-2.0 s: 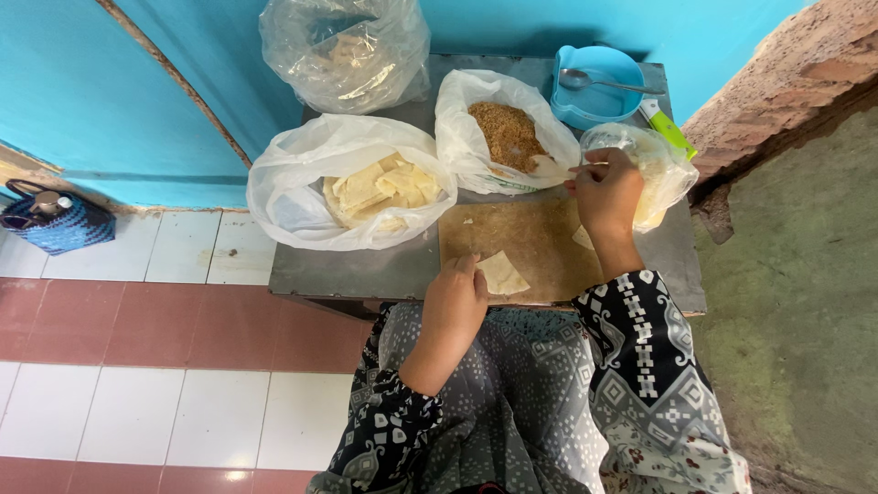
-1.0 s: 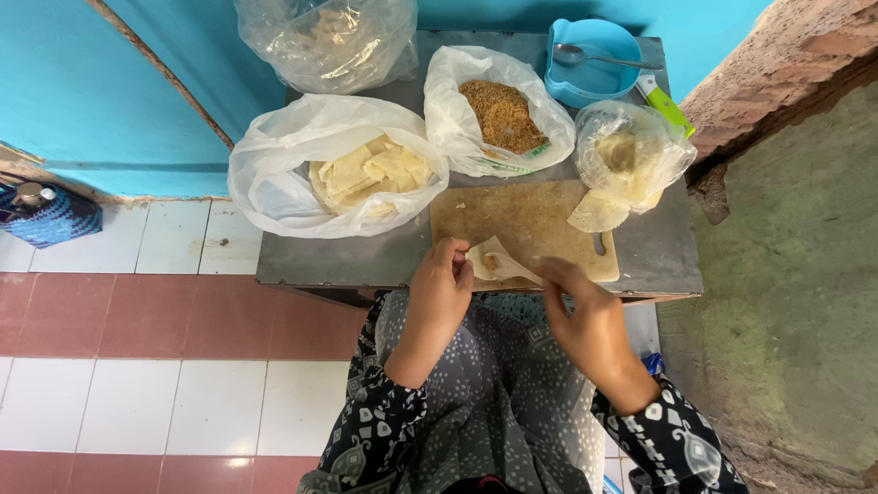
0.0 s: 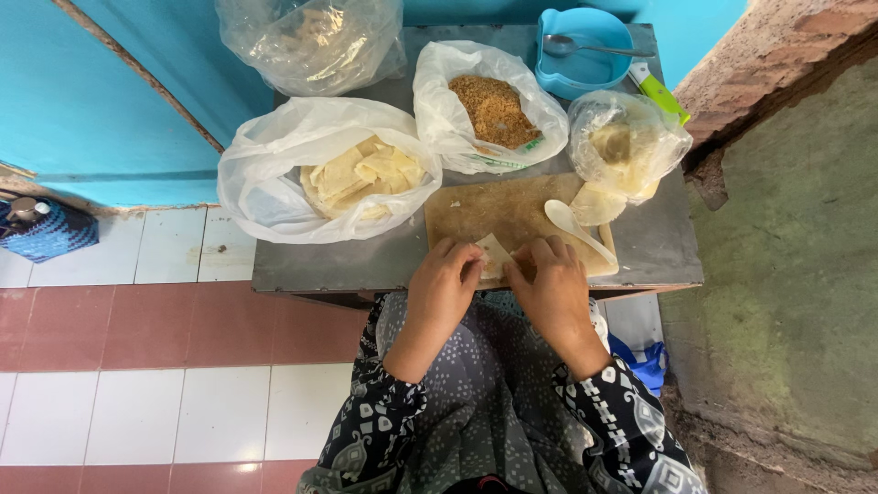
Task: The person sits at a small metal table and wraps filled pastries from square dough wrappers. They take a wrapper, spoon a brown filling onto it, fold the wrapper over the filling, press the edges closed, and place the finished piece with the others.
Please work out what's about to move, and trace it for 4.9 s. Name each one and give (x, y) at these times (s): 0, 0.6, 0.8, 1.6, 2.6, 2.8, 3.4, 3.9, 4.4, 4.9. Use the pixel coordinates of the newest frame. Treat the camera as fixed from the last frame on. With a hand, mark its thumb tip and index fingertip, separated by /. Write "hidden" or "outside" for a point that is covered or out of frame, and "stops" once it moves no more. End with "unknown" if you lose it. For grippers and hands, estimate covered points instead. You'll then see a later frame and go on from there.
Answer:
right hand: (511, 268)/(521, 258) (517, 207)/(530, 176) (500, 242)/(509, 198) (524, 223)/(520, 173) (499, 264)/(507, 205) (499, 272)/(503, 211) (501, 265)/(526, 223) (495, 268)/(508, 228) (502, 262)/(515, 221) (494, 259)/(500, 226)

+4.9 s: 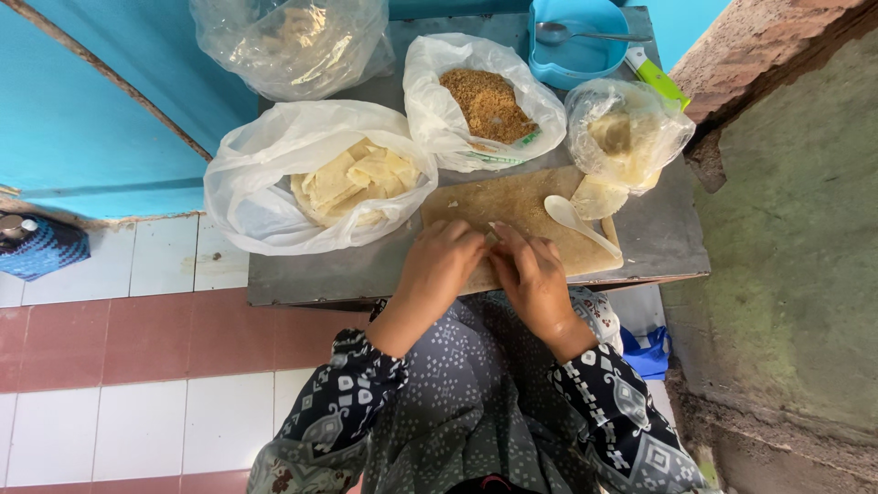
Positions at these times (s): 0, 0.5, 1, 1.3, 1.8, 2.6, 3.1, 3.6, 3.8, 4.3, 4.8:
square dough wrapper: (490, 243) (488, 245) (491, 245) (496, 236) (491, 222) hidden hidden hidden hidden hidden hidden
torn dough wrapper: hidden hidden hidden hidden hidden (253, 180) (468, 230) (519, 243) (504, 222) (494, 239) (481, 262)
left hand: (479, 255)/(478, 248) (470, 265)/(477, 246) (488, 269)/(482, 225) (486, 259)/(484, 210) (347, 239)/(334, 203) (319, 180)/(332, 177) (464, 237)/(465, 226) (487, 247)/(490, 247) (488, 247)/(494, 233) (455, 280)/(453, 255) (398, 171)/(397, 159)
right hand: (494, 257)/(499, 224) (493, 258)/(498, 220) (498, 263)/(505, 223) (506, 253)/(517, 205) (501, 221)/(500, 177) (384, 163)/(374, 94) (499, 210)/(503, 151) (535, 213)/(528, 182) (533, 224)/(525, 187) (379, 175)/(362, 126) (434, 162)/(438, 123)

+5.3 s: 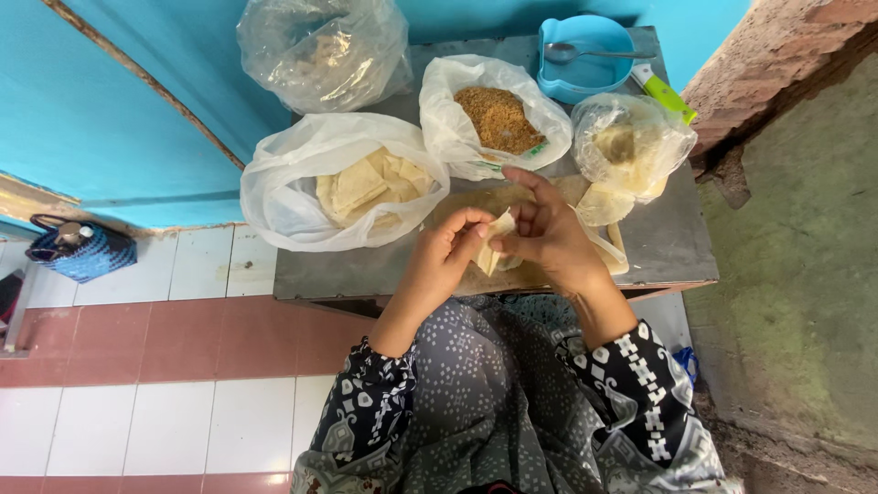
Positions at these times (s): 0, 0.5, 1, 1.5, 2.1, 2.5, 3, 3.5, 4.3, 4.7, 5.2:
white plastic spoon: (604, 243) (604, 243) (604, 243) (604, 243) (604, 243) (604, 243) (604, 243) (604, 243) (604, 243) (540, 185) (532, 143)
triangular dough wrapper: (494, 240) (503, 254) (440, 244) (525, 251) stops
left hand: (485, 231)/(490, 222) (472, 249)/(476, 245) (444, 248)/(445, 214) (520, 260)/(518, 218) (532, 316)/(532, 267) (527, 319)/(520, 270) (530, 323)/(521, 273) (534, 325)/(527, 277) (536, 324)/(521, 276) (538, 323)/(522, 272) (542, 319)/(525, 271)
right hand: (500, 242)/(509, 173) (522, 264)/(526, 208) (477, 237)/(480, 188) (540, 254)/(556, 213) (626, 168)/(618, 142) (550, 271)/(528, 241) (565, 178)/(547, 150) (524, 147)/(501, 123) (514, 142)/(513, 128) (576, 180)/(555, 129) (573, 146)/(552, 106)

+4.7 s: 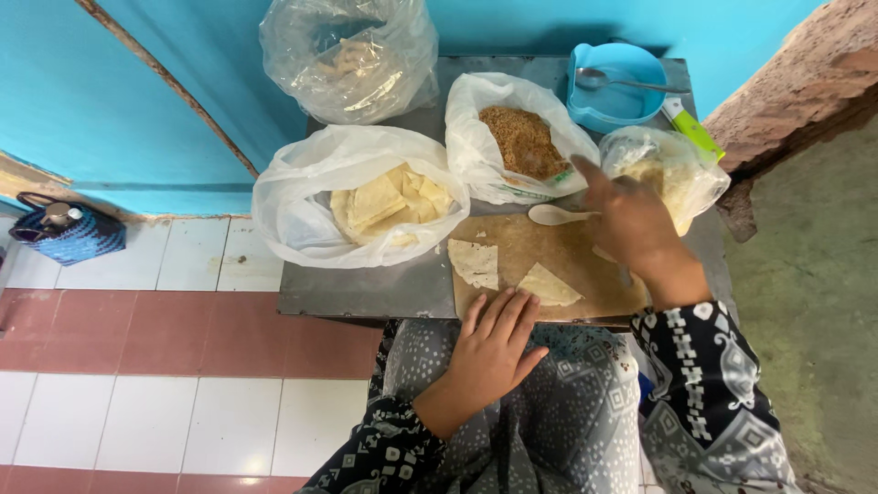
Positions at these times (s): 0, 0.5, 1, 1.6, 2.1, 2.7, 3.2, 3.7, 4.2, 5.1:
white plastic spoon: (565, 215) (562, 172) (532, 165) (551, 144) (541, 147) (579, 165) (561, 284) (581, 265) (601, 246) (602, 249)
left hand: (545, 350)/(533, 298) (550, 348)/(537, 297) (529, 296)/(523, 282) (529, 296)/(520, 290) (528, 291)/(518, 285) (515, 274)/(508, 269) (501, 280)/(496, 269) (503, 284)/(498, 260) (510, 286)/(517, 257) (515, 296)/(517, 287)
right hand: (594, 206)/(578, 154) (594, 172)/(577, 130) (551, 173)/(540, 136) (571, 118)/(572, 100) (575, 110)/(569, 105) (619, 140)/(606, 131) (604, 268)/(590, 252) (559, 345)/(539, 309) (624, 261)/(644, 234) (552, 299)/(558, 296)

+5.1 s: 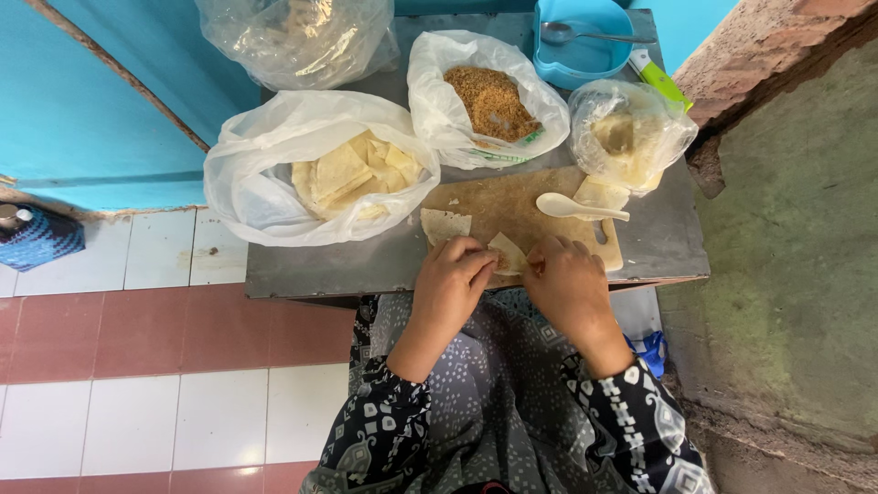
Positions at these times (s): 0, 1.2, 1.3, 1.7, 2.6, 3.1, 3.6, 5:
left hand: (492, 264)/(494, 255) (491, 272)/(503, 258) (491, 273)/(502, 260) (488, 275)/(489, 265) (469, 274)/(483, 260) (483, 278)/(481, 268) (491, 283)/(481, 270) (488, 253)/(478, 246)
right hand: (529, 265)/(535, 261) (502, 268)/(511, 215) (502, 269)/(511, 212) (517, 283)/(508, 264) (502, 268)/(513, 262) (511, 272)/(508, 260) (511, 277)/(505, 261) (503, 257)/(513, 255)

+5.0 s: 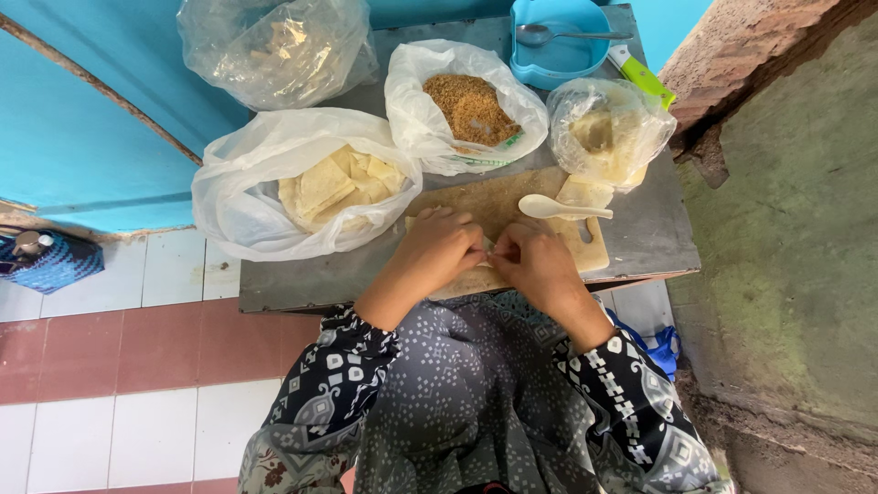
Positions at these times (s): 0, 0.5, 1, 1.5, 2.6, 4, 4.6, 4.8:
left hand: (481, 257)/(471, 250) (472, 272)/(470, 259) (478, 253)/(467, 252) (478, 268)/(478, 255) (478, 253)/(470, 251) (477, 261)/(478, 249) (474, 258)/(475, 244) (471, 269)/(473, 232)
right hand: (496, 259)/(506, 257) (496, 271)/(492, 257) (494, 256)/(497, 254) (496, 261)/(495, 254) (495, 262)/(492, 250) (495, 246)/(498, 240) (493, 256)/(490, 243) (500, 262)/(489, 235)

